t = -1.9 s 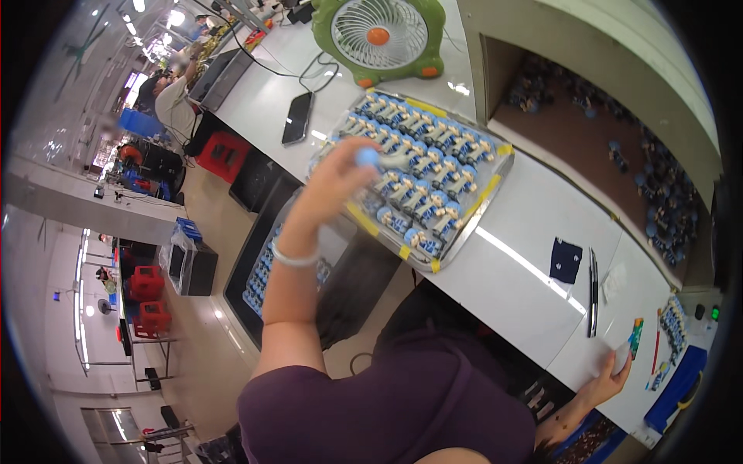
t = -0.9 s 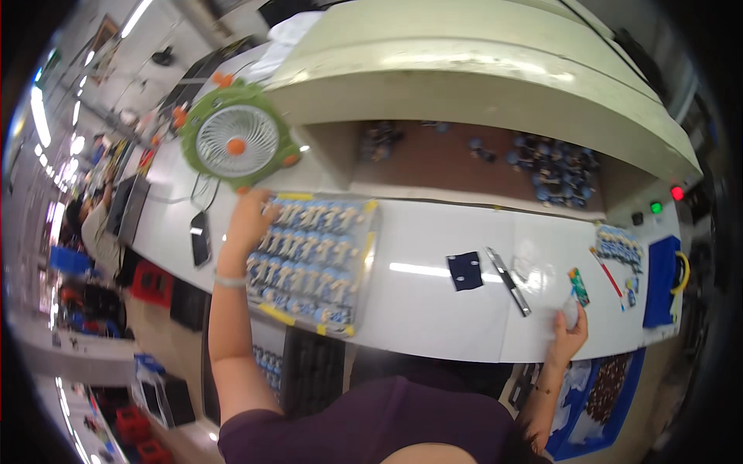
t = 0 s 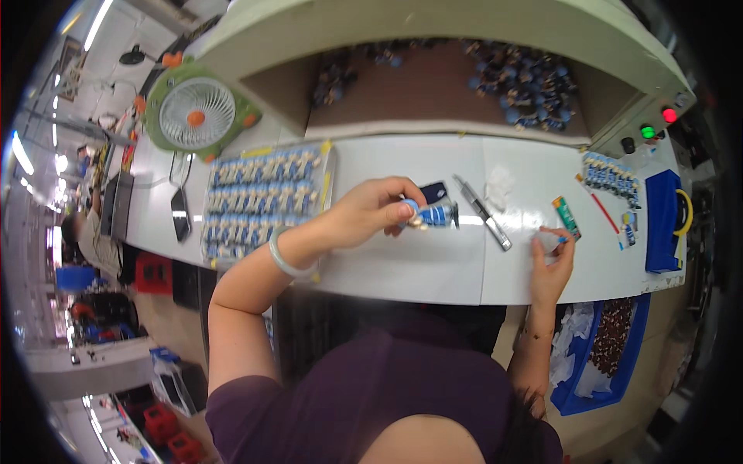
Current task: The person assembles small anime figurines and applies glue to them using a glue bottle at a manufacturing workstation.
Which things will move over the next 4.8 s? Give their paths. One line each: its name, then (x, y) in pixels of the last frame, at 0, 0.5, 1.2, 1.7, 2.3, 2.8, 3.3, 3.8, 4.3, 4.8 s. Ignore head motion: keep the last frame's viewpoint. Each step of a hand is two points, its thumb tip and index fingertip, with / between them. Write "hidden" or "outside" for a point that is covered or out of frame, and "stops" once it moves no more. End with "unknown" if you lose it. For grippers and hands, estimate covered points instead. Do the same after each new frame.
blue-haired anime figurine: (428, 215) (430, 309) (429, 317) (434, 311) (442, 306) (427, 291) (428, 290) (429, 302) stops
translucent glue bottle with blue nozzle: (548, 241) (509, 246) (509, 246) (509, 246) (509, 246) (548, 238) (527, 272) (480, 312) stops
left hand: (416, 211)/(422, 211) (419, 280)/(432, 299) (421, 340)/(429, 297) (428, 331)/(421, 304) (430, 340)/(444, 287) (421, 335)/(428, 301) (426, 328)/(425, 288) (427, 332)/(424, 293) (426, 330)/(425, 296) (422, 334)/(424, 299)
right hand: (535, 244)/(552, 232) (434, 332)/(444, 314) (440, 337)/(443, 328) (440, 329)/(449, 322) (449, 315)/(456, 294) (534, 247)/(563, 219) (518, 271)/(526, 254) (476, 304)/(480, 293) (485, 308)/(479, 300) (488, 311)/(478, 302)

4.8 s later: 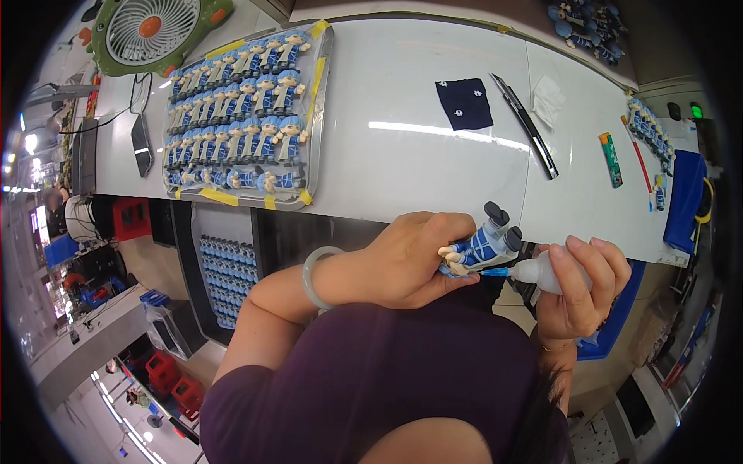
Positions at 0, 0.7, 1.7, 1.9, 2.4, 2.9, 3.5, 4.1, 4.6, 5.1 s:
blue-haired anime figurine: (479, 246) (480, 244) (454, 212) (451, 211) (459, 221) (461, 222) (462, 221) (467, 219) (476, 222) (497, 238)
translucent glue bottle with blue nozzle: (546, 271) (546, 270) (547, 253) (546, 252) (548, 259) (545, 256) (548, 258) (548, 257) (603, 175) (601, 177)
left hand: (458, 282)/(474, 238) (475, 281)/(476, 231) (468, 277)/(475, 183) (465, 278)/(460, 207) (461, 284)/(466, 223) (462, 284)/(467, 220) (464, 285)/(470, 221) (467, 282)/(471, 222) (470, 281)/(481, 205) (476, 290)/(488, 227)
right hand: (547, 261)/(547, 251) (551, 261)/(550, 252) (521, 256)/(542, 231) (532, 249)/(549, 228) (551, 259)/(552, 238) (551, 257)/(549, 238) (552, 257)/(551, 245) (558, 254)/(556, 239) (590, 173)/(605, 167) (496, 254)/(460, 258)

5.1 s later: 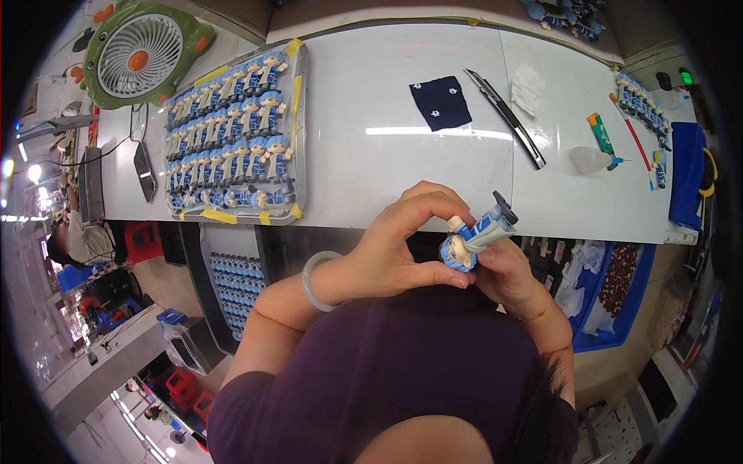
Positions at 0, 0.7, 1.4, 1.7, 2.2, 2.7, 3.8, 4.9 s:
blue-haired anime figurine: (478, 235) (476, 238) (454, 217) (385, 170) (418, 194) (437, 207) (442, 204) (419, 241)
white tissue: (527, 88) (527, 88) (527, 88) (527, 88) (460, 189) (496, 238) (505, 84) (505, 84)
left hand: (461, 290)/(466, 226) (457, 288)/(460, 235) (445, 270)/(440, 207) (399, 223)/(385, 162) (421, 254)/(404, 176) (428, 260)/(413, 189) (437, 248)/(437, 191) (448, 270)/(452, 231)
right hand: (479, 252)/(445, 259) (470, 255)/(445, 258) (497, 223)/(455, 249) (512, 137)/(515, 130) (483, 210)/(474, 192) (478, 248)/(473, 235) (498, 197)/(497, 144) (609, 192)/(644, 180)

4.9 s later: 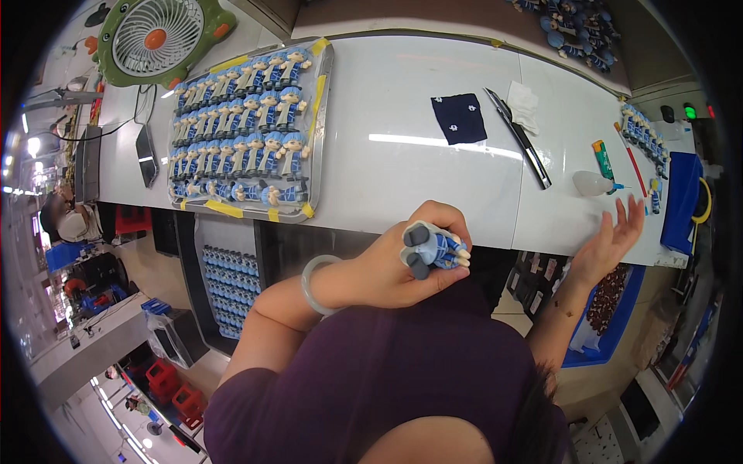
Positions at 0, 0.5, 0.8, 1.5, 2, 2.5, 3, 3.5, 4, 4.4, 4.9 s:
blue-haired anime figurine: (435, 248) (448, 258) (449, 273) (442, 241) (442, 239) (433, 235) (432, 235) (435, 239) (437, 239) (438, 240) (426, 231)
translucent glue bottle with blue nozzle: (593, 184) (594, 182) (576, 223) (531, 255) (528, 252) (531, 258) (530, 273) (525, 270) (526, 271) (526, 273) (547, 265)
left hand: (461, 278)/(468, 241) (465, 282)/(462, 248) (464, 285)/(457, 253) (442, 260)/(445, 233) (444, 256)/(445, 233) (444, 270)/(449, 245) (435, 293)/(457, 261) (442, 296)/(458, 257) (441, 298)/(459, 260) (440, 298)/(459, 262) (435, 289)/(449, 260)
right hand: (608, 215)/(641, 205) (581, 178)/(591, 166) (562, 227)/(569, 203) (526, 250)/(534, 229) (536, 253)/(532, 234) (534, 255)/(534, 238) (539, 269)/(530, 259) (541, 268)/(529, 257) (537, 267)/(528, 260) (536, 269)/(529, 262) (549, 252)/(551, 241)

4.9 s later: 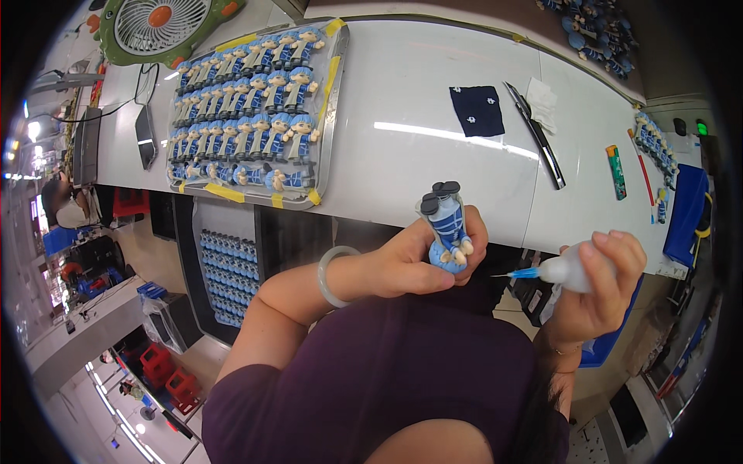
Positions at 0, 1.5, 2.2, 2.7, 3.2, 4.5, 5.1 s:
blue-haired anime figurine: (447, 226) (408, 199) (231, 130) hidden hidden hidden hidden
translucent glue bottle with blue nozzle: (569, 270) hidden (602, 178) stops
white tissue: (541, 104) (541, 177) (537, 99) stops
left hand: (454, 288)/(469, 258) (399, 239)/(451, 219) (244, 156)/(228, 127) (217, 60)/(199, 66) (208, 94)/(210, 57) outside (465, 235)/(485, 167)
right hand: (565, 255)/(571, 245) (536, 181)/(533, 171) (565, 166)/(576, 130) (546, 208)/(550, 192) (544, 210)/(545, 197) (528, 219)/(535, 208) (494, 249)/(518, 220)

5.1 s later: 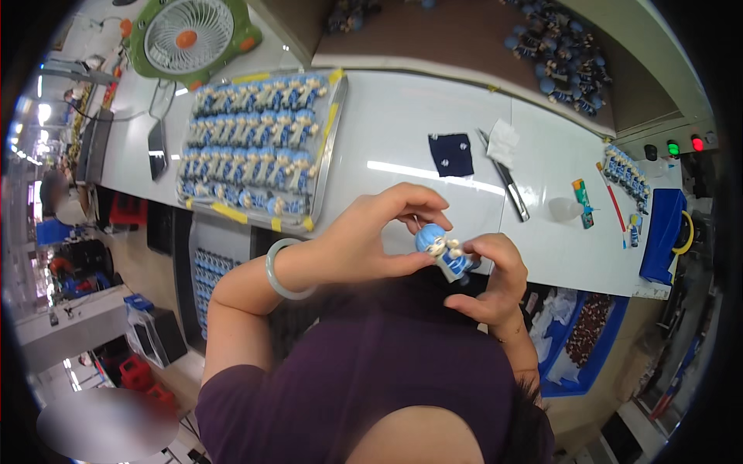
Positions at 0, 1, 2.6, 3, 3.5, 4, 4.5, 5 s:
blue-haired anime figurine: (447, 254) (459, 273) (417, 268) (422, 265) stops
translucent glue bottle with blue nozzle: (564, 209) (564, 209) (570, 224) (511, 261) (503, 275) (505, 274) (499, 281) (500, 280)
left hand: (427, 261)/(442, 206) (425, 278)/(445, 251) (441, 295)/(439, 257) (434, 282)/(433, 254) (432, 286)/(436, 255) (430, 285)/(437, 252) (418, 287)/(428, 267) (429, 277)/(430, 245)
right hand: (456, 275)/(474, 250) (451, 288)/(466, 273) (556, 218)/(565, 206) (487, 274)/(505, 242) (479, 279)/(494, 256) (484, 282)/(497, 260) (493, 275)/(503, 259) (507, 279)/(504, 264)

